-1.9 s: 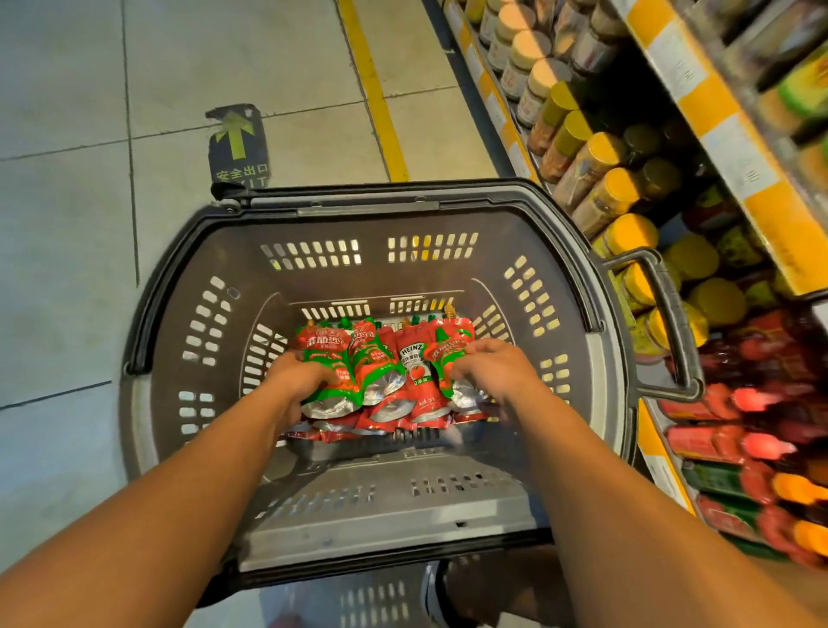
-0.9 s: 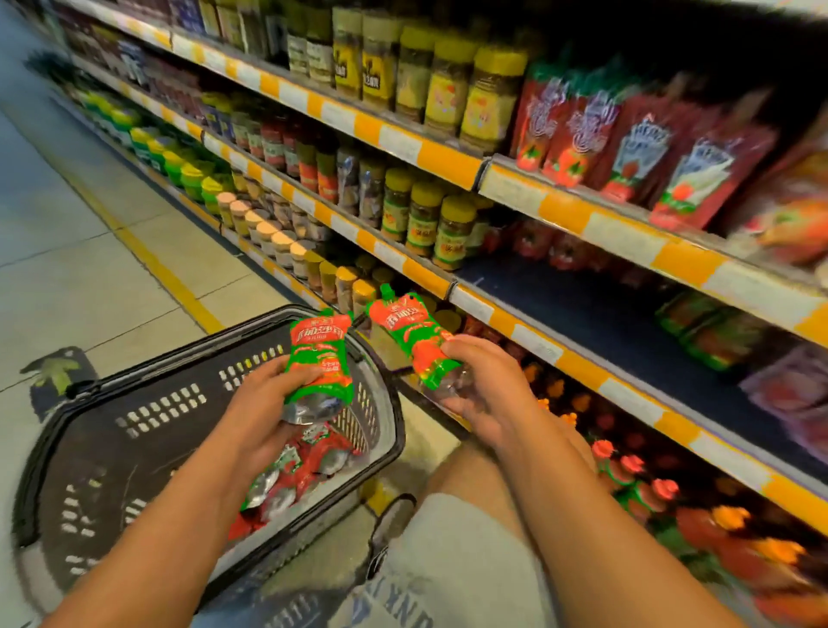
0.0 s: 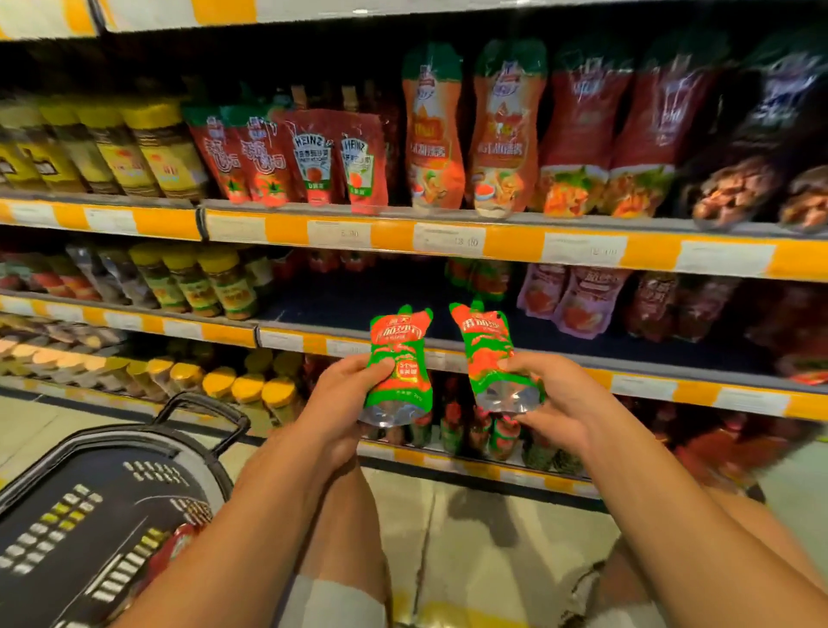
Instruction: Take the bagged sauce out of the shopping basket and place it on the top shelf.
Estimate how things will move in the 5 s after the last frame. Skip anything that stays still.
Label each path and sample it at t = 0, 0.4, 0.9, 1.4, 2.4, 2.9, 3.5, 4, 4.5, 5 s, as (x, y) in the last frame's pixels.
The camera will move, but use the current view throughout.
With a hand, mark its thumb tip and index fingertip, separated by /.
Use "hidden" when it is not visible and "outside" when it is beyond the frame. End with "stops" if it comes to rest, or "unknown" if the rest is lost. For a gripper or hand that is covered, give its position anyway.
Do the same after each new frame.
green and red tomato sauce pouch: (399, 366) (434, 329) (443, 301) (455, 299) (458, 290) (458, 285) stops
green and red tomato sauce pouch: (492, 356) (521, 338) (518, 307) (514, 303) (507, 294) stops
left hand: (393, 364)/(396, 367) (433, 332)/(428, 324) (443, 305)/(427, 284) (454, 314)/(444, 287) (452, 303)/(442, 285) (450, 293)/(442, 270) (450, 287)/(427, 271) (333, 360)/(329, 319) (23, 582)/(20, 561) outside
right hand: (496, 373)/(487, 362) (527, 336)/(524, 331) (524, 312)/(534, 312) (510, 309)/(519, 290) (503, 303)/(511, 291) (508, 298)/(516, 285) (506, 308)/(511, 315) (391, 358)/(394, 332) (127, 453)/(127, 422) (123, 567)/(134, 540)

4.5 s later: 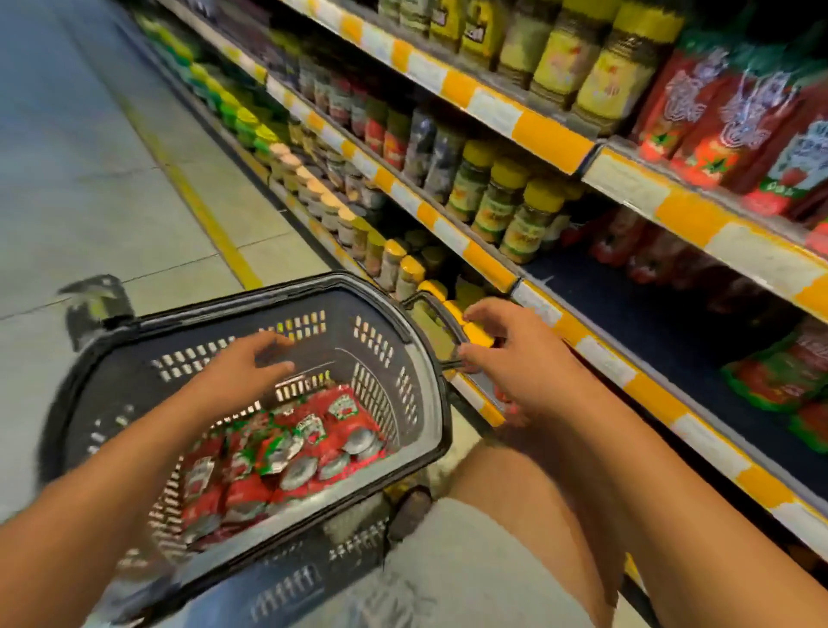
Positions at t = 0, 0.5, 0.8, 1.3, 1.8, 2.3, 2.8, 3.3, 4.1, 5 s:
green and red tomato sauce pouch: (269, 444) (269, 444) (267, 439) (268, 439) (268, 438) (267, 438) (271, 438) (270, 378) (577, 341) (818, 417)
red Heinz ketchup pouch: (349, 421) (349, 421) (349, 421) (345, 418) (345, 425) (340, 428) (336, 420) (359, 364) (640, 364) outside
left hand: (293, 370)/(294, 352) (241, 440)/(235, 448) (277, 429)/(259, 446) (288, 429)/(262, 445) (283, 433)/(263, 443) (285, 432)/(256, 442) (279, 427)/(270, 438) (275, 380)/(278, 376) (563, 355)/(554, 319) (783, 424)/(776, 401)
right hand: (452, 344)/(456, 314) (347, 408)/(355, 390) (355, 414)/(360, 406) (342, 416)/(347, 408) (338, 421)/(356, 417) (331, 428)/(342, 428) (344, 402)/(354, 412) (384, 362)/(390, 368) (743, 450)/(693, 399) outside

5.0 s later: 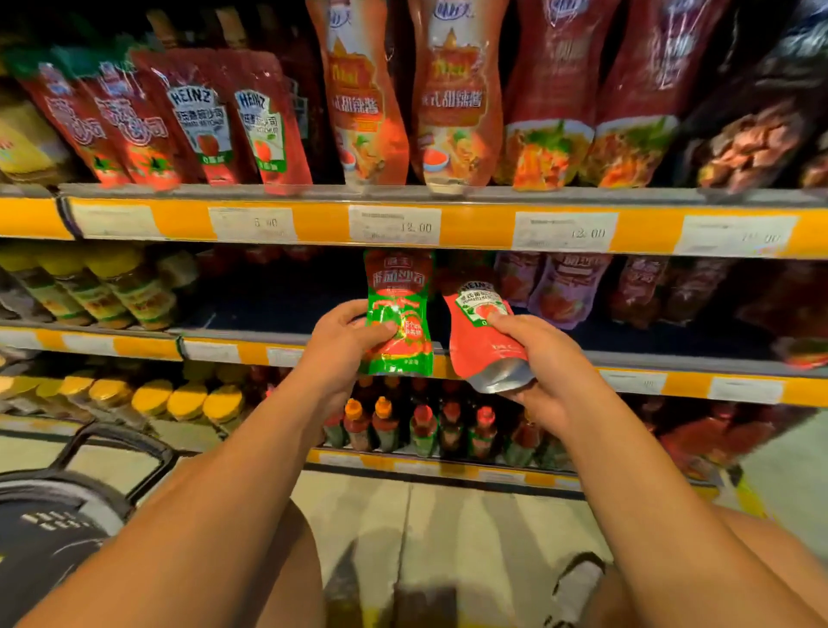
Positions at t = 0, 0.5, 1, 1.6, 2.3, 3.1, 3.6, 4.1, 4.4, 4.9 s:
green and red tomato sauce pouch: (399, 313) (434, 293) (448, 287) (433, 261) stops
red Heinz ketchup pouch: (484, 329) (485, 308) (499, 317) (428, 340) (311, 300) (336, 243) (343, 229) (335, 232) (286, 254) (286, 254)
left hand: (395, 331)/(389, 312) (435, 310)/(418, 282) (445, 302)/(427, 270) (391, 291)/(392, 277) (307, 328)/(304, 324) (284, 331)/(283, 321) (291, 336)/(287, 319) (288, 338)/(286, 321) (277, 328)/(275, 323) (53, 442)/(65, 427)
right hand: (484, 314)/(486, 322) (489, 317)/(493, 310) (502, 331)/(501, 315) (436, 367)/(436, 341) (328, 310)/(341, 293) (343, 257)/(365, 229) (350, 239)/(374, 221) (338, 263)/(365, 248) (298, 314)/(313, 270) (178, 401)/(160, 378)

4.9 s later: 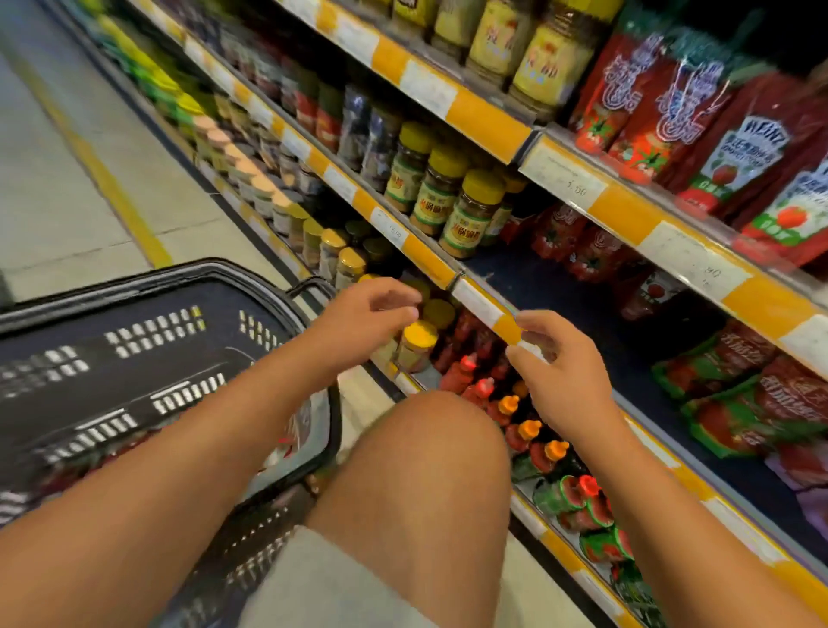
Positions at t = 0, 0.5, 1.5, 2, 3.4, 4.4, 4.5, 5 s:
red Heinz ketchup pouch: hidden outside (47, 502) (127, 477) (161, 456) (302, 346) (363, 345) (604, 344)
red Heinz ketchup pouch: hidden (151, 458) (151, 458) (151, 458) (218, 411) (502, 320) (557, 344) (671, 354)
left hand: (415, 309)/(423, 302) (73, 435)/(80, 435) (88, 512)/(62, 532) (151, 497)/(126, 505) (185, 452)/(166, 470) (292, 302)/(312, 323) (349, 315)/(365, 328) (613, 339)/(576, 332)
right hand: (511, 348)/(510, 320) (218, 343)/(237, 309) (259, 426)/(261, 419) (278, 423)/(283, 416) (221, 419)/(232, 417) (494, 307)/(497, 309) (548, 330)/(545, 331) (647, 375)/(647, 367)

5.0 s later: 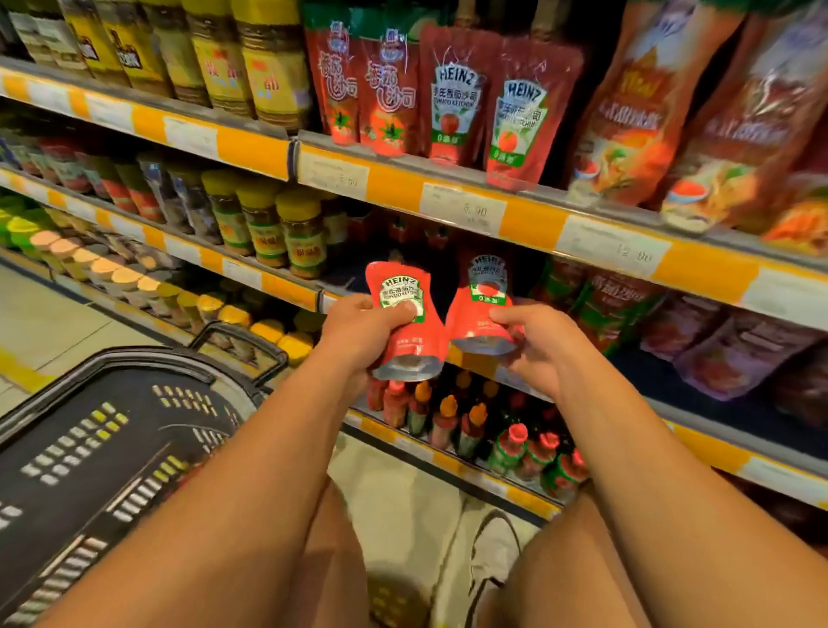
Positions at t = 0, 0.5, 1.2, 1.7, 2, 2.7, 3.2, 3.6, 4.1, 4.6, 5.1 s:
red Heinz ketchup pouch: (405, 317) (427, 275) (447, 268) (448, 267) (446, 255) (469, 236) (477, 233) (475, 235) (468, 248) stops
red Heinz ketchup pouch: (483, 298) (498, 278) (491, 274) (491, 269) (492, 263) (502, 247) (506, 246) (508, 254) stops
left hand: (426, 306)/(409, 310) (435, 295)/(422, 274) (444, 291)/(440, 258) (439, 296)/(425, 282) (435, 287)/(425, 261) (455, 256)/(444, 239) (464, 256)/(457, 237) (461, 253)/(450, 236) (407, 263)/(398, 259) (83, 476)/(78, 462) (90, 599)/(73, 626)
right hand: (488, 321)/(489, 313) (494, 311)/(510, 288) (492, 301)/(511, 271) (487, 299)/(498, 288) (500, 298)/(512, 284) (489, 296)/(525, 259) (495, 301)/(506, 274) (492, 300)/(498, 277) (410, 319)/(418, 278) (222, 380)/(224, 340) (133, 516)/(141, 489)

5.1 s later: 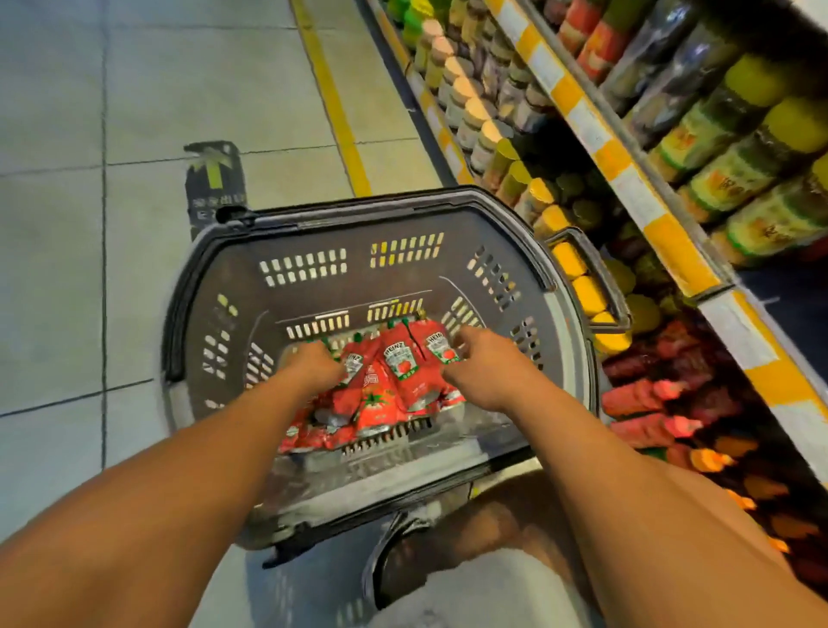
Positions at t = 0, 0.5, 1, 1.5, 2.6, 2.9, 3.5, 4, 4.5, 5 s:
red Heinz ketchup pouch: (352, 373) (354, 364) (460, 320) (475, 321) (507, 315) (561, 314) outside outside outside outside
red Heinz ketchup pouch: (406, 366) (406, 366) (406, 366) (406, 363) (407, 353) (443, 328) (733, 391) outside outside outside
left hand: (348, 372)/(329, 379) (367, 396)/(344, 382) (467, 372)/(454, 336) (412, 376)/(400, 382) (418, 364)/(406, 357) (452, 346)/(446, 332) (787, 404)/(716, 388) outside outside outside
right hand: (448, 367)/(451, 342) (442, 370)/(448, 352) (431, 339)/(437, 352) (460, 337)/(466, 327) (494, 333)/(496, 318) (549, 336)/(547, 308) outside outside outside outside

